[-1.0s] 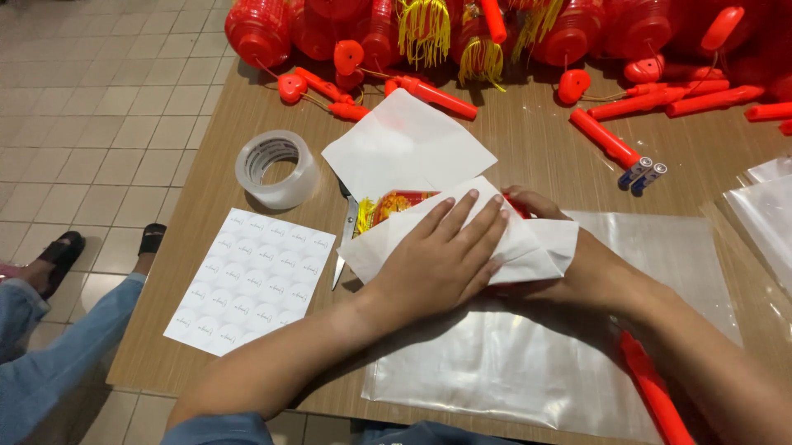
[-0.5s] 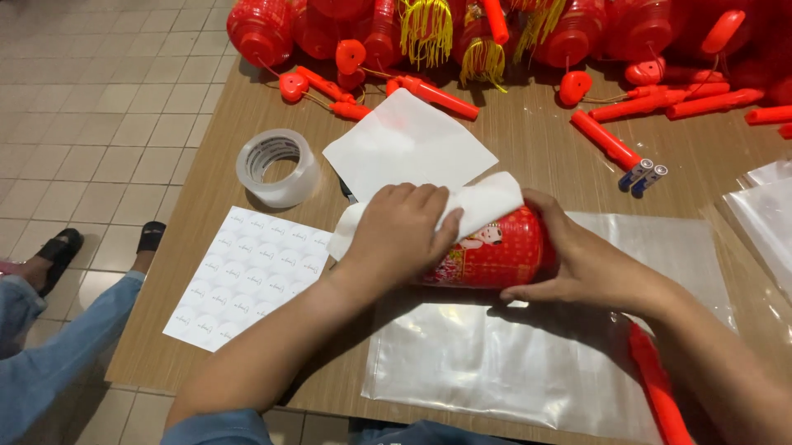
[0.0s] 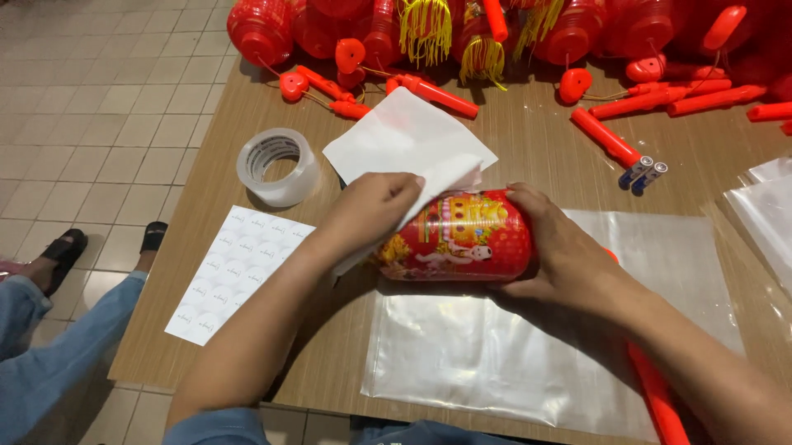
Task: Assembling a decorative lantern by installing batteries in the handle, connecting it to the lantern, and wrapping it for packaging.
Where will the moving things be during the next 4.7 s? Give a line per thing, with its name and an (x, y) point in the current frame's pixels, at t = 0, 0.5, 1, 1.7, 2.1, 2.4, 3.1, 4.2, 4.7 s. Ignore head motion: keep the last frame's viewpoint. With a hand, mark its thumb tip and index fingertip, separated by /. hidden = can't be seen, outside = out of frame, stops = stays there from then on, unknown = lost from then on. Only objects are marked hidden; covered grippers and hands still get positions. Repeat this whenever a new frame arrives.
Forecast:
red decorated lantern: (455, 237) (496, 219) (501, 227) (521, 190) (520, 198) (524, 155) (540, 106) (685, 79) (598, 100)
white wiping cloth: (427, 192) (439, 172) (439, 193) (449, 173) (457, 164) (385, 161) (535, 242) (392, 89) (424, 127)
left hand: (421, 180)/(393, 208) (406, 183)/(430, 148) (401, 209)/(425, 182) (413, 192)/(413, 151) (426, 185)/(440, 147) (374, 132)/(396, 142) (491, 258)/(516, 240) (387, 154)/(373, 160) (419, 177)/(432, 163)
right hand: (489, 290)/(500, 194) (548, 278)/(547, 173) (554, 288)/(541, 182) (569, 263)/(573, 155) (564, 261)/(573, 150) (579, 240)/(598, 140) (602, 162)/(527, 150) (689, 137)/(729, 54) (612, 170)/(641, 101)

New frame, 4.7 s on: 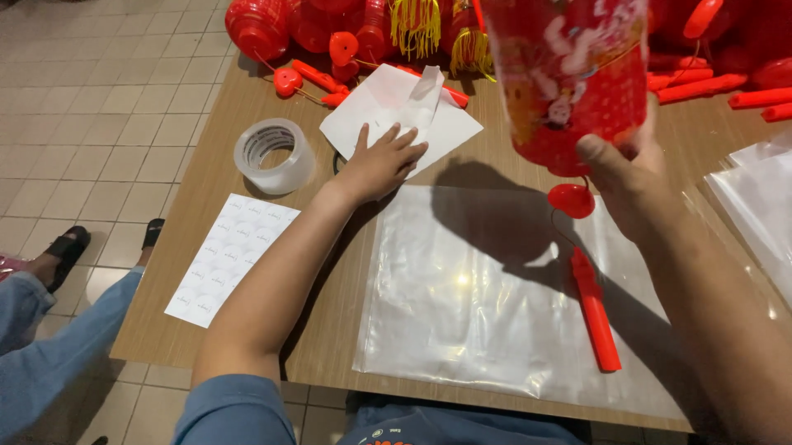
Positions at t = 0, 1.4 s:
red decorated lantern: (572, 77) (427, 222)
red plastic lantern handle: (594, 310) (567, 276)
left hand: (411, 162)/(424, 150) (388, 238)/(427, 150)
right hand: (584, 142)/(613, 79) (550, 255)/(552, 252)

